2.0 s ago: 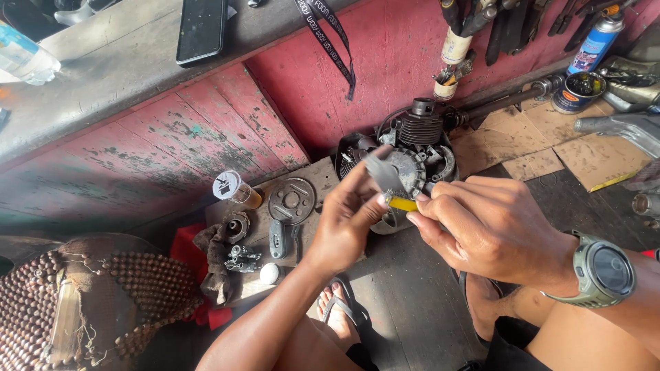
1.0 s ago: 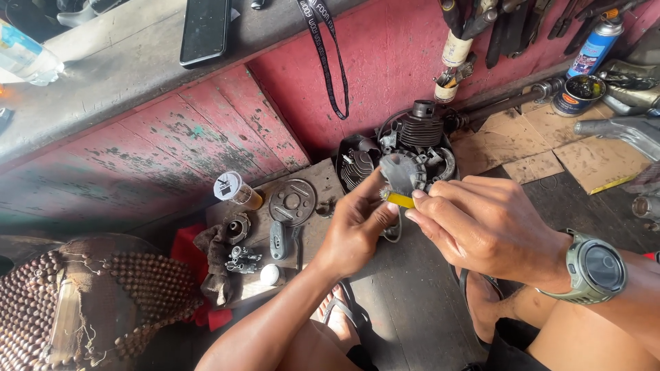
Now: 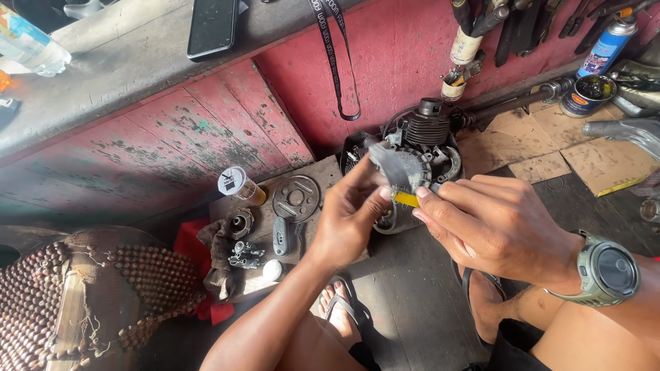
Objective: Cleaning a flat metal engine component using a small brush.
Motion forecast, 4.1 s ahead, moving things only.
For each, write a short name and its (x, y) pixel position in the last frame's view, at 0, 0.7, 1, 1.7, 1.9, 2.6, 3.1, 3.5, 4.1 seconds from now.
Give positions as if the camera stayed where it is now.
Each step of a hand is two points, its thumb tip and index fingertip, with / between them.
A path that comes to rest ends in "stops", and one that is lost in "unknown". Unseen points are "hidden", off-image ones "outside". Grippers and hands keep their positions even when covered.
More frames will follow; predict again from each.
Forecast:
left hand: (392, 194)/(386, 147) (397, 203)/(394, 154) (400, 202)/(398, 157) (390, 196)/(387, 156) (396, 206)/(394, 164) (389, 199)/(383, 148) (392, 199)/(382, 147) (394, 200)/(384, 149) (396, 209)/(388, 147)
right hand: (430, 207)/(421, 194) (431, 211)/(423, 201) (432, 212)/(424, 203) (430, 207)/(425, 202) (429, 208)/(426, 202) (429, 211)/(427, 207) (428, 214)/(425, 207) (431, 207)/(428, 199) (426, 211)/(426, 206)

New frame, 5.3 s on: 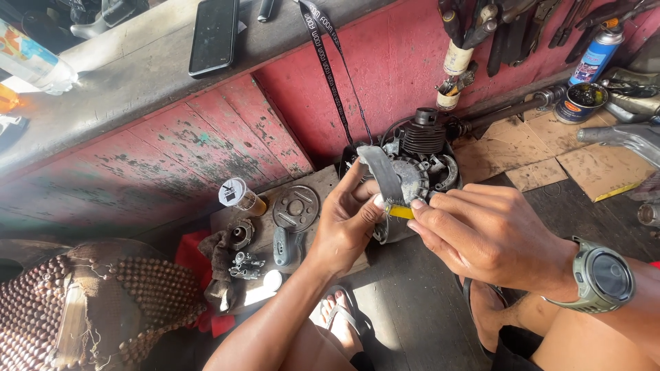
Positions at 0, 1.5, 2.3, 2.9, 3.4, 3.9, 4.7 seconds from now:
curved grey metal brake shoe: (383, 175) (386, 181) (387, 184) (382, 184) (391, 190) stops
small yellow-handled brush: (401, 211) (398, 217) (396, 223) (398, 223) (395, 227) (395, 227) (394, 232)
left hand: (382, 204)/(374, 156) (387, 210)/(377, 159) (386, 211)/(377, 162) (384, 205)/(380, 164) (390, 212)/(389, 173) stops
right hand: (423, 219)/(419, 212) (419, 226)/(417, 219) (419, 229)/(416, 225) (419, 230)/(418, 226) (418, 235)/(416, 230) (416, 234)/(417, 230) (415, 241)/(414, 233)

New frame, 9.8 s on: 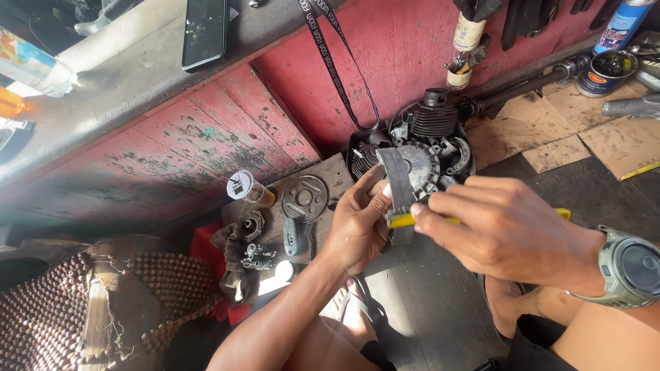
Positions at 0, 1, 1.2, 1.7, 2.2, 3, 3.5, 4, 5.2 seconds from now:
curved grey metal brake shoe: (397, 185) (412, 194) (413, 194) (407, 197) stops
small yellow-handled brush: (406, 220) (456, 189) (442, 210) (438, 201) (442, 192) (427, 211) (435, 202) (443, 193) (427, 214)
left hand: (389, 194)/(394, 163) (401, 199)/(403, 170) (402, 200)/(406, 174) (401, 196)/(411, 186) (397, 194)/(407, 182) (396, 193)/(397, 165) stops
right hand: (428, 227)/(425, 218) (464, 210)/(431, 197) (449, 226)/(416, 217) (451, 217)/(415, 212) (444, 212)/(422, 206) (430, 231)/(408, 223) (440, 221)/(412, 213) (444, 217)/(419, 207) (425, 233)/(403, 224)

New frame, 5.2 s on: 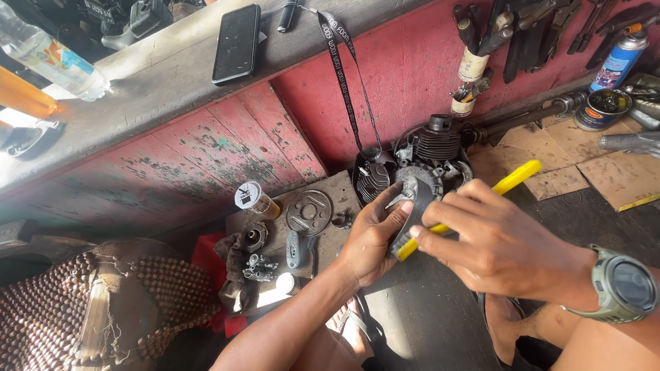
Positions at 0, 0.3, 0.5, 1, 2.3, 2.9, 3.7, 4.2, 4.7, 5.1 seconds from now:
small yellow-handled brush: (439, 228) (441, 229) (447, 218) (452, 212) (469, 194) (460, 203) (457, 216) (466, 203) (465, 205) (456, 208)
left hand: (405, 207)/(409, 182) (405, 207)/(408, 183) (406, 206)/(408, 182) (408, 208)/(410, 184) (403, 202)/(402, 180) (400, 199)/(396, 179) (404, 206)/(397, 170) (404, 208)/(397, 172) (402, 208)/(392, 168) (401, 205)/(402, 179)
right hand: (436, 247)/(416, 236) (437, 249)/(416, 233) (442, 237)/(425, 225) (447, 232)/(428, 219) (448, 215)/(437, 210) (439, 226)/(434, 219) (439, 237)/(427, 227) (444, 223)/(434, 213) (447, 225)/(433, 211) (445, 228)/(428, 213)

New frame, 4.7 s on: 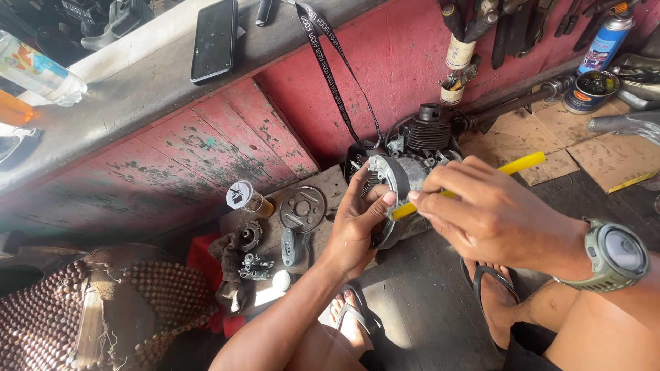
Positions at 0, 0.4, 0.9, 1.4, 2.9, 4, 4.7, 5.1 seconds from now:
curved grey metal brake shoe: (394, 194) (395, 196) (400, 196) (407, 195) (402, 209) stops
small yellow-handled brush: (449, 194) (439, 198) (434, 208) (431, 216) (446, 192) (426, 216) (430, 224) (437, 219)
left hand: (388, 200)/(377, 161) (387, 197)/(388, 171) (385, 207)/(384, 174) (392, 208)/(391, 179) (397, 210)/(399, 173) (399, 208)/(399, 173) (399, 208)/(396, 168) (399, 205)/(397, 168)
right hand: (431, 215)/(417, 202) (430, 218)/(412, 205) (425, 224)/(408, 210) (430, 234)/(408, 219) (436, 214)/(417, 200) (421, 234)/(402, 223) (424, 240)/(412, 233) (427, 234)/(414, 225)

